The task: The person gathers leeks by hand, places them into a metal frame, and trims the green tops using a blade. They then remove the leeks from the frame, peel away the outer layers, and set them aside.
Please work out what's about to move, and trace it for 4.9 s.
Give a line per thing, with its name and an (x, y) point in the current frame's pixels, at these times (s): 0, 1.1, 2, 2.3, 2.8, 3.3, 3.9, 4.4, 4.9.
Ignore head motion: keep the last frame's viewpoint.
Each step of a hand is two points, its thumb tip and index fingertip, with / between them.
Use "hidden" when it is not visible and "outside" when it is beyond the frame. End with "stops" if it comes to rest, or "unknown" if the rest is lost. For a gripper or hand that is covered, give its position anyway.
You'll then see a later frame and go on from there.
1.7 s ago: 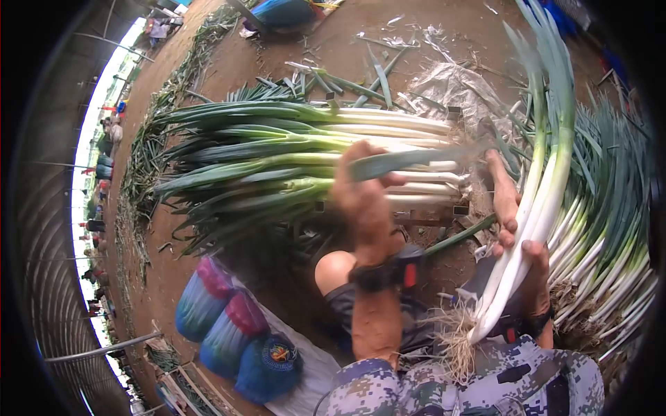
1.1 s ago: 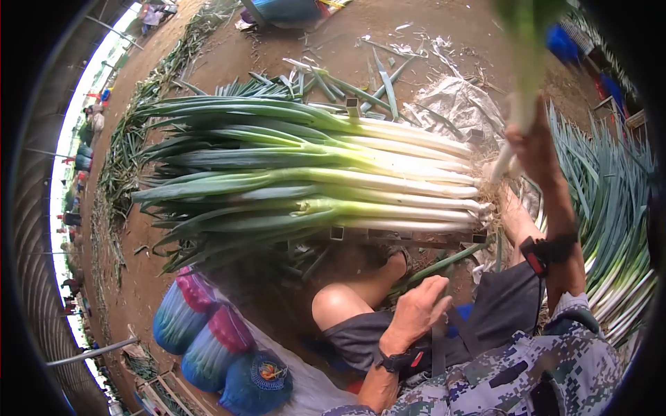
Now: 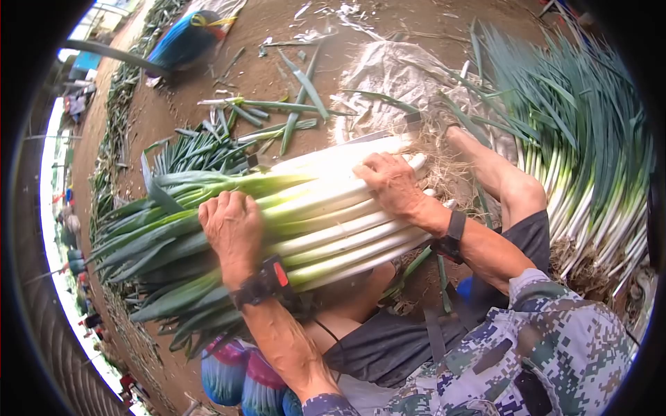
small bunch of leeks: (283, 193) (285, 202) (250, 220) (254, 218) (284, 206) (291, 199) (268, 195) stops
bunch of four leeks: hidden hidden hidden hidden hidden hidden (574, 178) (574, 178) (562, 171)
left hand: (246, 197)/(242, 201) (281, 187)/(260, 176) (165, 228)/(157, 230) (160, 235)/(145, 235) (261, 190)/(253, 185) (269, 188)/(252, 177) (262, 187)/(249, 174) unknown
right hand: (368, 179)/(358, 170) (352, 194)/(356, 170) (359, 187)/(349, 164) (359, 188)/(348, 163) (358, 186)/(348, 165) (355, 184)/(346, 162) (460, 147)/(455, 123) unknown

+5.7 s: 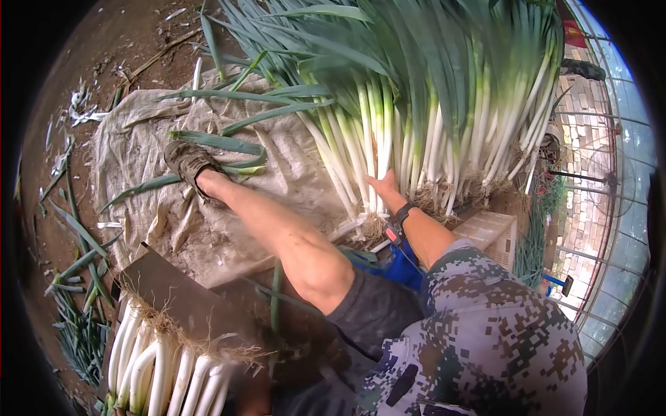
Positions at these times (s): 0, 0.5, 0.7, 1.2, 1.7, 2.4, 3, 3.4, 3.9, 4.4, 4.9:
bunch of four leeks: (380, 116) (378, 112) (379, 110) (436, 156) outside outside outside outside hidden hidden outside
left hand: (122, 408)/(113, 403) (122, 410)/(112, 405) (123, 412)/(113, 406) outside/(111, 413) (350, 403)/(337, 380) (317, 397)/(310, 373) (347, 389)/(322, 365) outside/(343, 411) outside outside outside
right hand: (363, 177)/(380, 171) (364, 177)/(375, 179) (369, 179)/(373, 177) (402, 194)/(392, 204) (350, 385)/(337, 381) (345, 376)/(329, 364) (341, 367)/(347, 354) (377, 318)/(309, 328) outside outside outside

